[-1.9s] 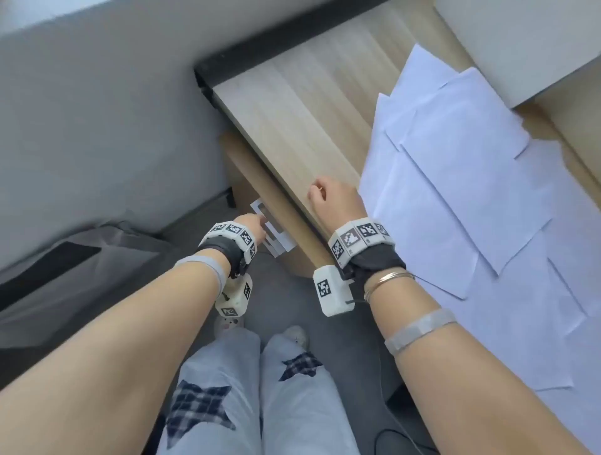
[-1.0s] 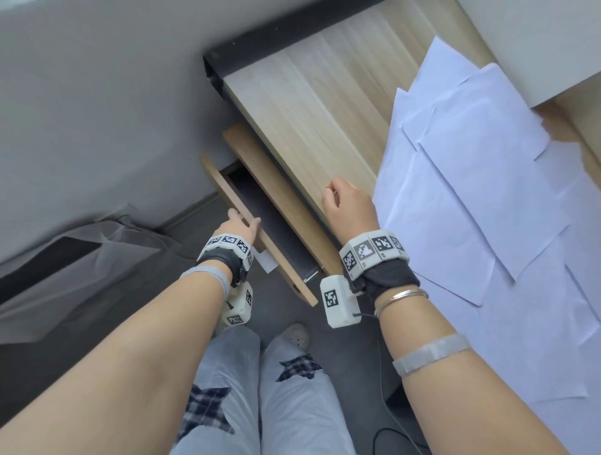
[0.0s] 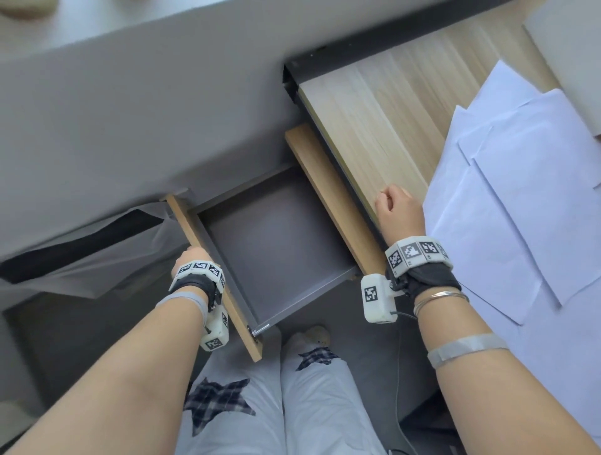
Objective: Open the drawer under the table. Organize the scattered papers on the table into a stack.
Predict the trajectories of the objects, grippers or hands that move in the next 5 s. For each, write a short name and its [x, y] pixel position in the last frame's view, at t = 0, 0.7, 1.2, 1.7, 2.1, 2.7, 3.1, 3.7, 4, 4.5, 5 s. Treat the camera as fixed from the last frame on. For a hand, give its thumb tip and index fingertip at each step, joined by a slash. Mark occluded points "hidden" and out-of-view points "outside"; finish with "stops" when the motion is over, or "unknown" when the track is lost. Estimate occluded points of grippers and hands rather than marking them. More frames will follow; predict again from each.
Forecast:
wood-front drawer with gray interior: [268, 251] [258, 256] [286, 275] [286, 275] [286, 275] hidden hidden hidden hidden hidden hidden
stack of white paper: [543, 202] [543, 202] [543, 202] [543, 202] [543, 202] [514, 206] [503, 218] [521, 204] [514, 203] [519, 214] [534, 215]
left hand: [213, 271]/[202, 268] [198, 287]/[193, 282] [338, 224]/[325, 218] [494, 232]/[477, 217] [490, 178]/[483, 159] [498, 137]/[490, 112] [512, 144]/[484, 145] [514, 167]/[483, 157] [499, 173]/[483, 164] [506, 190]/[485, 180] [519, 201]/[490, 188]
right hand: [385, 195]/[381, 205] [388, 196]/[383, 207] [488, 213]/[472, 220] outside outside [580, 238]/[584, 244] [572, 233]/[584, 238] [584, 245]/[570, 248] [600, 297]/outside [596, 314]/[598, 327] outside/[597, 282]

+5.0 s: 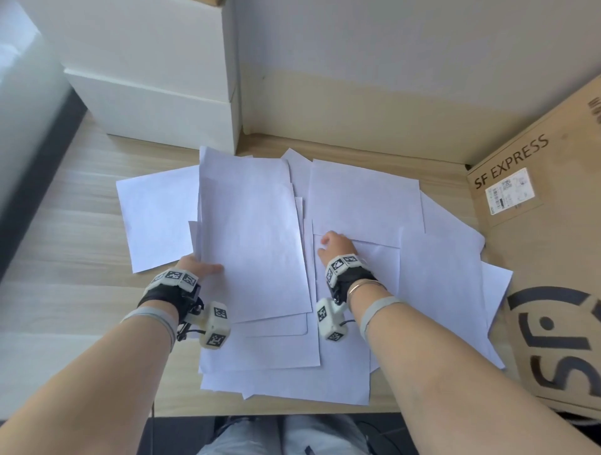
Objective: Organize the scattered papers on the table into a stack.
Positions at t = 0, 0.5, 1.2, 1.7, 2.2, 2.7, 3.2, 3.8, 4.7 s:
stack of white paper: [254, 246] [251, 246] [249, 245] [251, 255] [249, 257] [260, 256] [258, 260] [246, 267] [270, 274]
white paper sheet: [366, 204] [368, 198] [333, 208] [289, 219] [283, 222] [264, 256] hidden hidden hidden
left hand: [222, 268]/[206, 267] [222, 268]/[206, 271] [222, 271]/[210, 270] [217, 271]/[210, 266] [217, 271]/[211, 266] [227, 254]/[216, 260] [226, 268]/[218, 264] [216, 282]/[206, 274] [239, 265]/[229, 257]
right hand: [322, 248]/[323, 245] [325, 235]/[330, 205] [280, 221]/[283, 222] [338, 221]/[348, 197] [323, 208]/[330, 187] [314, 252]/[319, 253] [348, 290]/[347, 280] [327, 226]/[320, 214] [332, 242]/[327, 236]

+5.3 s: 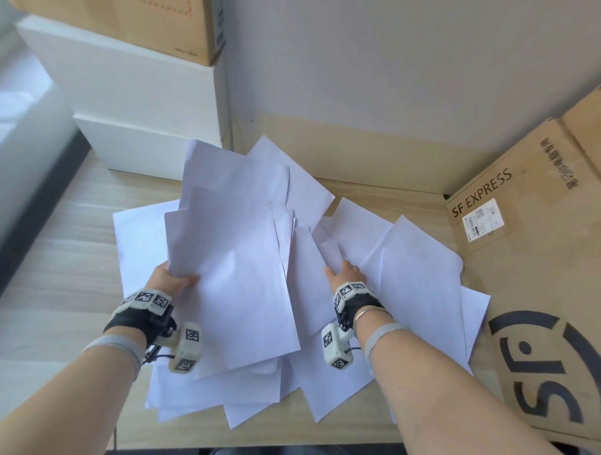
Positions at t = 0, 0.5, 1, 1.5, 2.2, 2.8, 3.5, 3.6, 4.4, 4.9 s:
stack of white paper: [235, 277] [237, 281] [245, 299] [240, 276] [243, 305] [251, 288] [233, 238] [230, 234] [295, 193] [292, 210]
left hand: [196, 277]/[186, 272] [200, 287]/[194, 281] [206, 291]/[203, 282] [203, 272]/[201, 269] [206, 285]/[194, 264] [214, 275]/[211, 267] [190, 233]/[186, 224] [188, 231]/[183, 222] [250, 192]/[244, 178] [248, 196]/[236, 186]
right hand: [326, 266]/[343, 262] [327, 241]/[325, 236] [320, 249]/[338, 237] [303, 252]/[329, 255] [314, 264]/[330, 261] [286, 268]/[307, 258] [296, 279]/[311, 275] [297, 270]/[310, 278] [345, 179]/[350, 185] [332, 193]/[340, 198]

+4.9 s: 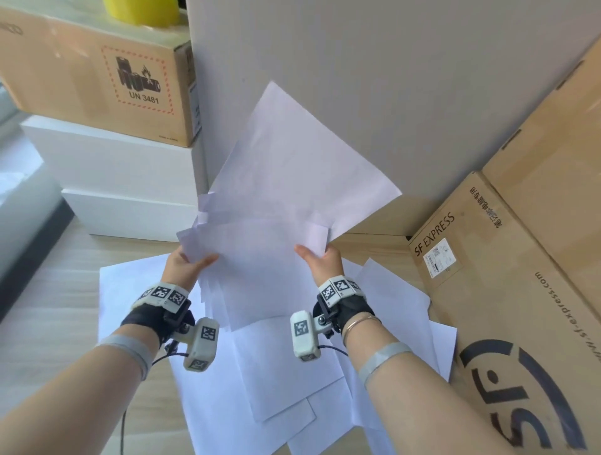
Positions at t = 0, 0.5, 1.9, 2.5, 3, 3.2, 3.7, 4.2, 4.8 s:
stack of white paper: [263, 263] [266, 260] [281, 248] [273, 265] [276, 270] [276, 273] [276, 282] [274, 281] [234, 332]
left hand: [222, 253]/[212, 244] [193, 229]/[198, 230] [239, 245]/[236, 230] [236, 262]/[228, 249] [247, 269]/[240, 256] [250, 270]/[241, 257] [255, 276]/[245, 256] [251, 278]/[245, 279] [203, 327]/[198, 329]
right hand: [297, 245]/[304, 250] [303, 245]/[305, 242] [327, 229]/[326, 221] [312, 237]/[321, 242] [307, 253]/[317, 242] [311, 263]/[321, 255] [303, 274]/[312, 267] [301, 281]/[307, 280] [297, 336]/[313, 307]

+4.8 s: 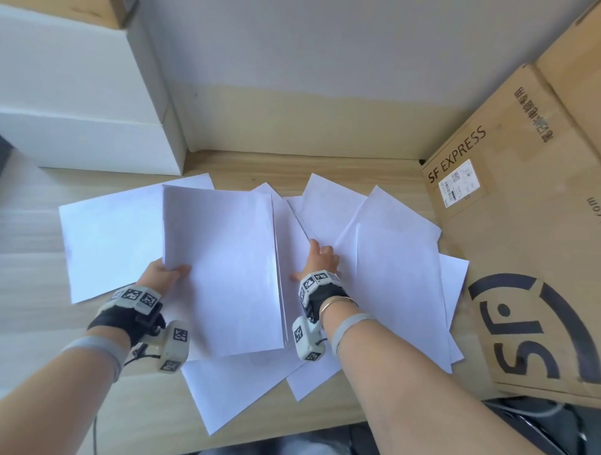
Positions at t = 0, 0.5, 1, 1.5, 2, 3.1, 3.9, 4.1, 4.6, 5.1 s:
stack of white paper: [224, 272] [227, 274] [210, 281] [226, 282] [251, 268] [285, 258] [276, 260] [281, 260] [280, 272] [284, 277]
white paper sheet: [291, 249] [294, 245] [308, 227] [248, 277] hidden hidden hidden hidden hidden hidden
few white paper sheets: [399, 286] [399, 286] [399, 286] [399, 286] [399, 286] [444, 244] [427, 232] [426, 258] [426, 276] [443, 283]
left hand: [188, 269]/[183, 270] [193, 270]/[189, 270] [175, 281]/[173, 282] [192, 266]/[185, 277] [219, 268]/[215, 269] [258, 248]/[256, 251] [248, 252]/[247, 256] [251, 253]/[251, 256] [252, 262]/[250, 266] [255, 264]/[254, 267]
right hand: [294, 275]/[311, 243] [297, 270]/[313, 253] [353, 224]/[351, 231] [298, 264]/[296, 260] [360, 266]/[353, 262] [429, 259]/[422, 269] [416, 257]/[425, 225] [415, 266]/[414, 261] [414, 287]/[417, 284] [436, 305]/[436, 303]

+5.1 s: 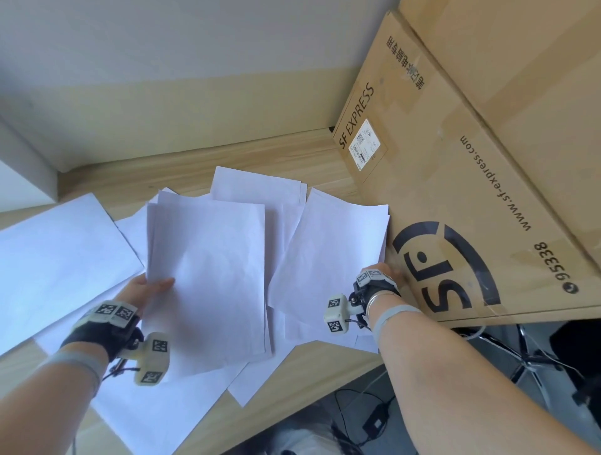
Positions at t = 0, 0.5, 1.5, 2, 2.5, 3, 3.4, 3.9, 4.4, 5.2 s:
stack of white paper: [207, 286] [209, 289] [203, 288] [215, 282] [194, 278] [190, 277] [190, 281] [199, 286] [194, 242] [141, 220]
few white paper sheets: [329, 261] [340, 262] [258, 264] [217, 282] hidden hidden hidden hidden hidden hidden
few white paper sheets: [261, 190] [261, 190] [261, 190] [261, 190] [261, 190] [269, 221] [302, 197] [217, 264] hidden hidden
left hand: [169, 282]/[169, 285] [174, 285]/[172, 285] [175, 283]/[171, 280] [191, 283]/[181, 283] [162, 287]/[158, 285] [159, 288]/[153, 286] [157, 295]/[153, 292] [160, 287]/[154, 288] [157, 269]/[152, 261] [112, 233]/[90, 213]
right hand: [366, 270]/[368, 267] [387, 263]/[380, 258] [314, 253]/[307, 244] [256, 254]/[267, 255] [270, 254]/[297, 229] [292, 242]/[304, 238] [342, 220]/[340, 221] [269, 258]/[272, 254] [234, 242]/[252, 238] [179, 213]/[188, 189]

